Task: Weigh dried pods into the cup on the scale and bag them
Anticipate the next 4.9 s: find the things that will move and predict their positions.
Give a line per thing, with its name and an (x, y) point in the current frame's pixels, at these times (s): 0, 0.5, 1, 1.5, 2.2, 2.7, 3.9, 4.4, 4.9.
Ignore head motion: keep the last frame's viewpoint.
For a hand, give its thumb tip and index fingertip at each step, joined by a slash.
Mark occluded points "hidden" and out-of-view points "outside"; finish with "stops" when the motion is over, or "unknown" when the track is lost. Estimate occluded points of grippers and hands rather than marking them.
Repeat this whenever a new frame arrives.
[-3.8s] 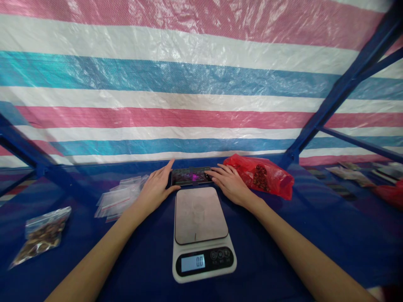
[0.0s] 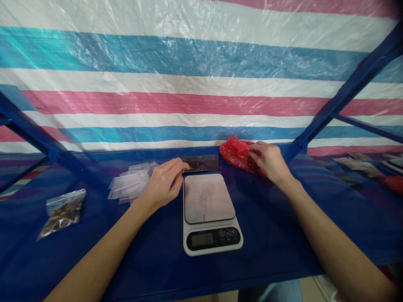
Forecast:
small brown dried pod: hidden (211, 174) (208, 183) (208, 193) stops
small brown dried pod: hidden hidden hidden hidden hidden hidden (263, 142) (207, 173) (207, 181)
left hand: (179, 171)/(189, 172) (182, 178)/(185, 188) (161, 169)/(168, 177) (175, 173)/(182, 183) stops
right hand: (250, 151)/(245, 154) (212, 174)/(207, 177) (209, 182)/(205, 188) (232, 162)/(226, 165) (241, 163)/(232, 157) (248, 159)/(241, 160) (253, 144)/(251, 144) (208, 174)/(204, 175) (209, 185)/(203, 182)

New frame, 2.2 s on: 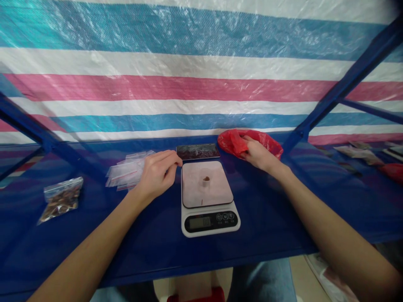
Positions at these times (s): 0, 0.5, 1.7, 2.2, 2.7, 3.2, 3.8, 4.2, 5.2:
small brown dried pod: hidden hidden (263, 127) (205, 159) (205, 167) (206, 177) stops
right hand: (240, 151)/(231, 145) (247, 146)/(240, 147) (253, 129)/(251, 129) (206, 158)/(201, 160) (206, 170)/(201, 168) (205, 174)/(201, 175) (212, 164)/(208, 162) (249, 146)/(246, 147) (246, 148)/(242, 150)

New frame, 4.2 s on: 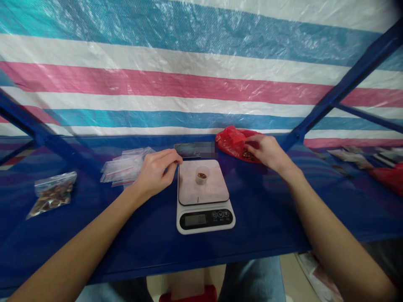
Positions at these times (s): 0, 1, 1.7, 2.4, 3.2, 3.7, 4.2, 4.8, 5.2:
small brown dried pod: hidden hidden hidden (247, 144) (212, 157) (200, 173) stops
left hand: (173, 160)/(181, 167) (171, 156)/(179, 159) (170, 157)/(173, 160) (171, 158)/(175, 160) stops
right hand: (246, 146)/(243, 147) (243, 148)/(239, 150) (246, 141)/(241, 141) (243, 141)/(242, 142) (213, 158)/(214, 159) (201, 175)/(197, 177) (202, 166)/(199, 170) (215, 179)/(213, 181) (212, 165)/(212, 168)

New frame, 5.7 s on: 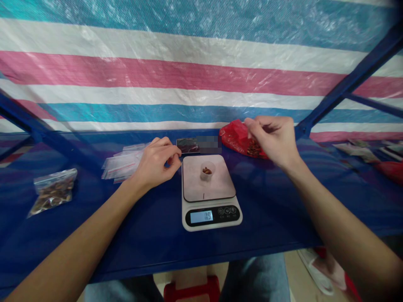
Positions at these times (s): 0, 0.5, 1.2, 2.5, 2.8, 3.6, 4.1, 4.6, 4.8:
small brown dried pod: hidden hidden hidden (220, 143) (207, 157) (207, 168) stops
right hand: (243, 123)/(252, 142) (249, 145)/(244, 146) (248, 146)/(241, 148) (225, 144)/(222, 144) (207, 158)/(202, 158) (208, 171)/(204, 171) (210, 166)/(206, 170) (255, 121)/(251, 137) (269, 122)/(275, 140)

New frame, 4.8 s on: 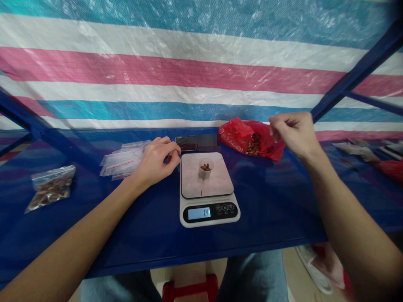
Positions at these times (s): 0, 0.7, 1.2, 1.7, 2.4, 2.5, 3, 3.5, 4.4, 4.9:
brown star anise pod: hidden hidden hidden (263, 125) (209, 157) (209, 157) (205, 163) stops
left hand: (176, 152)/(180, 157) (177, 152)/(181, 158) (178, 151)/(181, 157) (177, 151)/(180, 157) (176, 152)/(180, 157) (176, 152)/(180, 157) (177, 152)/(180, 157) (173, 149)/(176, 154) (169, 151)/(171, 156) (168, 151)/(172, 156)
right hand: (267, 119)/(273, 137) (242, 146)/(236, 144) (247, 144)/(241, 145) (253, 127)/(254, 123) (205, 162)/(203, 159) (205, 162)/(202, 159) (206, 167)/(204, 165) (249, 124)/(244, 125) (244, 147)/(233, 143) (249, 138)/(242, 138)

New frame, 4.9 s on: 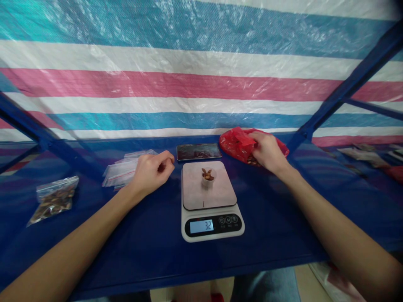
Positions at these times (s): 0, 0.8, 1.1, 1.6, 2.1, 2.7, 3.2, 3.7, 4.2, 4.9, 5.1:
brown dried pod piece: hidden (260, 129) (240, 135) (212, 170) (210, 173) stops
right hand: (250, 146)/(243, 146) (259, 130)/(258, 129) (239, 135)/(237, 134) (207, 174)/(204, 178) (206, 178)/(203, 180) (207, 172)/(206, 178) (246, 129)/(244, 145) (251, 138)/(250, 144) (248, 154)/(237, 152) (241, 152)/(239, 154) (246, 147)/(241, 148)

